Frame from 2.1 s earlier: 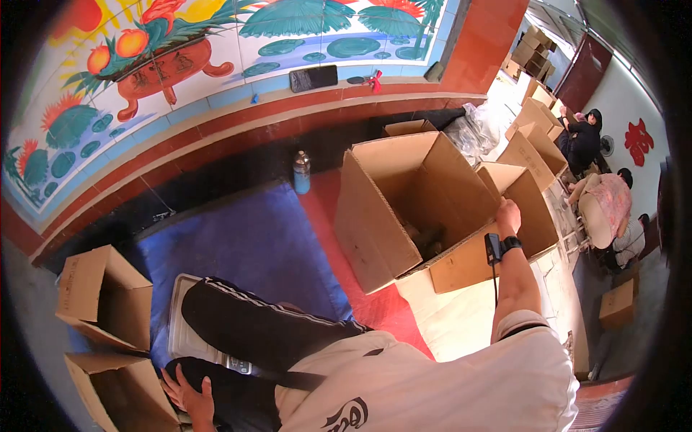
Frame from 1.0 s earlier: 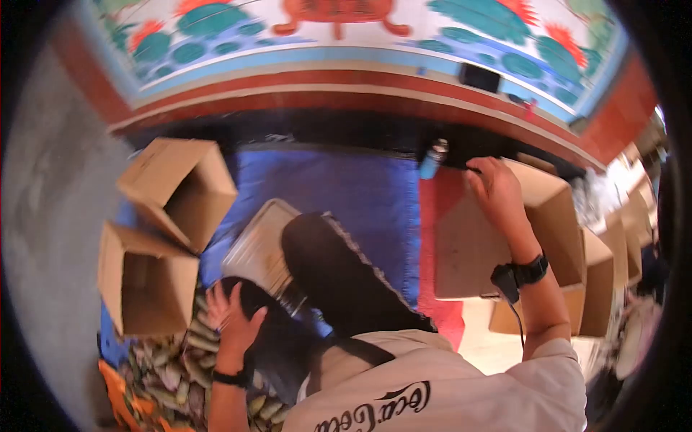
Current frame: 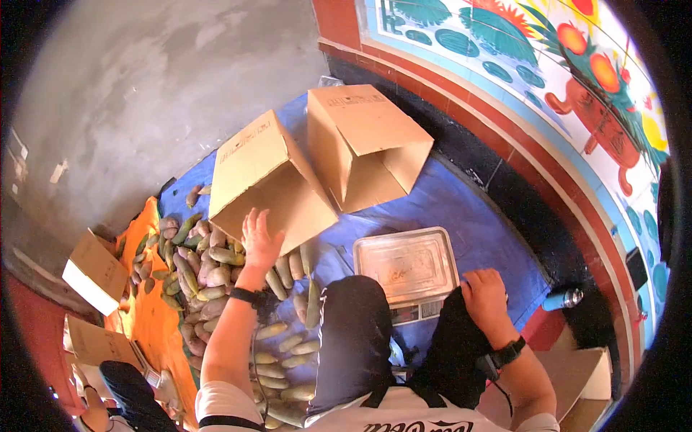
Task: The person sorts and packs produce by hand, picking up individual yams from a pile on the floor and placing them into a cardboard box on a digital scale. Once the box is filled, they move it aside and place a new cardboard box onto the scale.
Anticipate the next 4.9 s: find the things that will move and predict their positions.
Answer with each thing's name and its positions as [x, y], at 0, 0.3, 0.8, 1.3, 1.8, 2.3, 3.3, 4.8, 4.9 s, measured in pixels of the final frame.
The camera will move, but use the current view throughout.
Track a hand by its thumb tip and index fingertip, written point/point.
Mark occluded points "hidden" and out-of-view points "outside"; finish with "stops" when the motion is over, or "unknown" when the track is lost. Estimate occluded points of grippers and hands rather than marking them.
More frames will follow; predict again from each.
open cardboard box: [268, 186] [268, 187] [269, 184] [265, 213] [254, 237] [310, 218] [422, 227] [430, 207] [433, 209]
left hand: [282, 234]/[266, 209] [254, 213]/[236, 189] [245, 208]/[243, 190] [204, 222]/[202, 219] [167, 201]/[159, 204] [176, 147]/[160, 151] [393, 102]/[374, 93] [365, 318]/[328, 275] [370, 320]/[339, 276]
right hand: [467, 282]/[470, 277] [472, 282]/[475, 278] [472, 278]/[474, 275] [477, 280]/[479, 280] [480, 282]/[483, 283] [472, 354]/[495, 344] [518, 363]/[518, 358] [511, 313]/[521, 305] [517, 305]/[529, 295]

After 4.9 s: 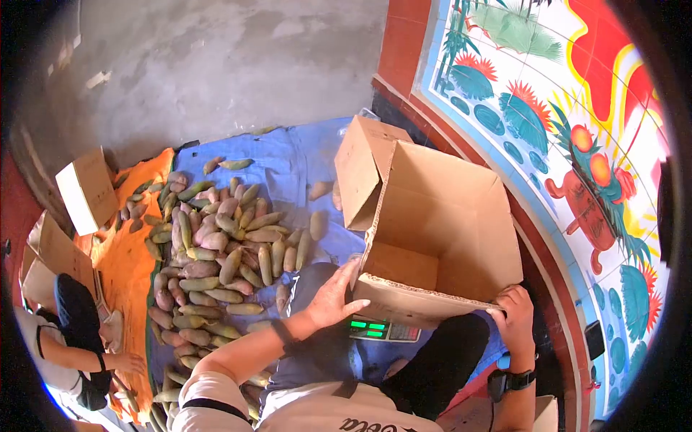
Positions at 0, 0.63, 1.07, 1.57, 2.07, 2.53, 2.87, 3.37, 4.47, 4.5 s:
long green yam: hidden hidden hidden hidden [244, 398] [244, 398] [244, 398] [245, 401] [255, 246] [257, 239]
left hand: [367, 303]/[354, 258] [369, 307]/[357, 265] [365, 310]/[355, 270] [333, 295]/[330, 263] [238, 323]/[229, 312] [232, 371]/[223, 366] [232, 379]/[222, 370] [235, 394]/[222, 376] [224, 265]/[206, 250] [223, 257]/[205, 240]
right hand: [489, 311]/[500, 303] [482, 305]/[507, 279] [484, 303]/[500, 282] [478, 313]/[490, 296] [476, 310]/[476, 304] [474, 314]/[481, 305] [489, 318]/[498, 307] [484, 318]/[493, 307] [481, 319]/[486, 308] [482, 319]/[486, 308]

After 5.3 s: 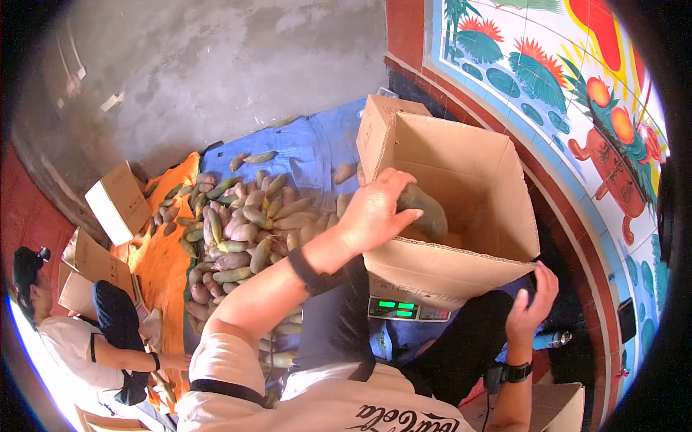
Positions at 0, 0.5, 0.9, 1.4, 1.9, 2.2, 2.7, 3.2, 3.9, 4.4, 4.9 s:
long green yam: [419, 211] [408, 225] hidden hidden hidden hidden hidden hidden hidden hidden hidden
plump yellow-brown yam: [283, 359] [283, 359] [283, 359] [283, 359] [283, 359] [287, 356] [293, 356] [297, 358] [291, 343] [256, 231] [380, 205]
left hand: [413, 211]/[410, 180] [407, 238]/[411, 217] [411, 221]/[409, 214] [361, 205]/[361, 194] [266, 312]/[265, 313] [288, 359]/[290, 352] [303, 361]/[303, 359] [307, 366]/[308, 364] [292, 352]/[286, 345] [259, 246]/[242, 234] [398, 216]/[382, 179]
right hand: [525, 286]/[538, 266] [481, 271]/[495, 251] [483, 266]/[497, 252] [483, 267]/[495, 256] [482, 261]/[494, 247] [488, 258]/[498, 245] [484, 259]/[497, 247] [485, 260]/[498, 245] [483, 260]/[495, 246] [479, 264]/[493, 250] [479, 267]/[494, 253]

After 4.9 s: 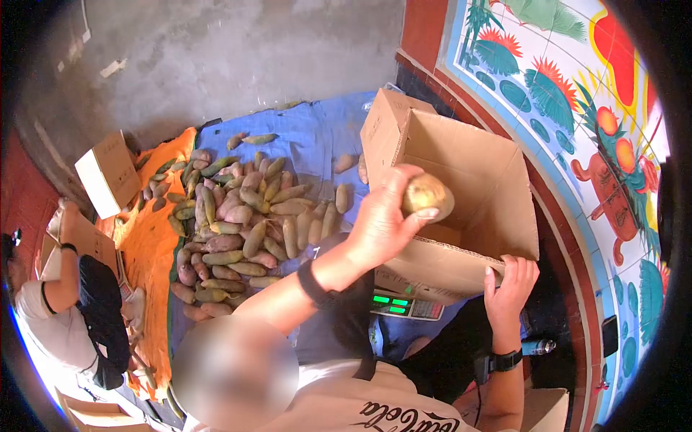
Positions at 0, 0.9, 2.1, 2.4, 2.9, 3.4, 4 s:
large pale green yam: hidden hidden hidden hidden [242, 373] [253, 359] [323, 204]
left hand: [430, 212]/[419, 173] [428, 224]/[431, 211] [275, 381]/[271, 374] [276, 393]/[270, 382] [239, 371]/[231, 367] [260, 360]/[246, 353] [318, 237]/[301, 214]

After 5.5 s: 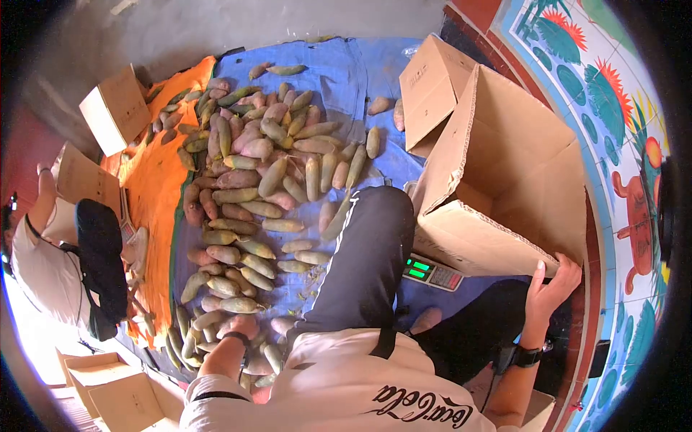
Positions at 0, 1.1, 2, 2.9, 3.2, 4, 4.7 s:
pink yam: hidden hidden [268, 313] [267, 311] [280, 277] [505, 199] hidden
left hand: [258, 324]/[252, 322] [252, 338]/[245, 330] [270, 317]/[257, 310] [274, 312]/[268, 305] [272, 280]/[270, 272] [485, 228]/[492, 172] [427, 216]/[435, 191]

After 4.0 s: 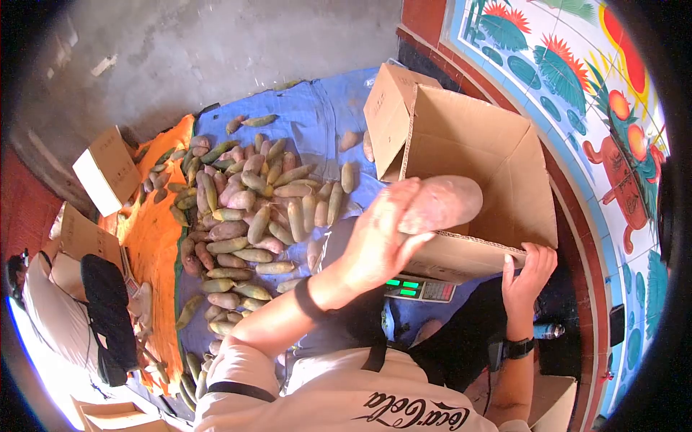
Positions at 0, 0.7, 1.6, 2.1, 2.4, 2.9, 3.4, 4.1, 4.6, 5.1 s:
yellow-green yam with thin root: hidden hidden [252, 345] [252, 345] [259, 348] [257, 343] [281, 235] [436, 216] hidden hidden
left hand: [427, 235]/[416, 184] [377, 236]/[378, 212] [264, 348]/[257, 341] [262, 345]/[259, 338] [265, 352]/[262, 349] [255, 329]/[254, 329] [256, 243]/[253, 246] [423, 225]/[427, 217] [270, 295]/[268, 292] [274, 378]/[271, 371]

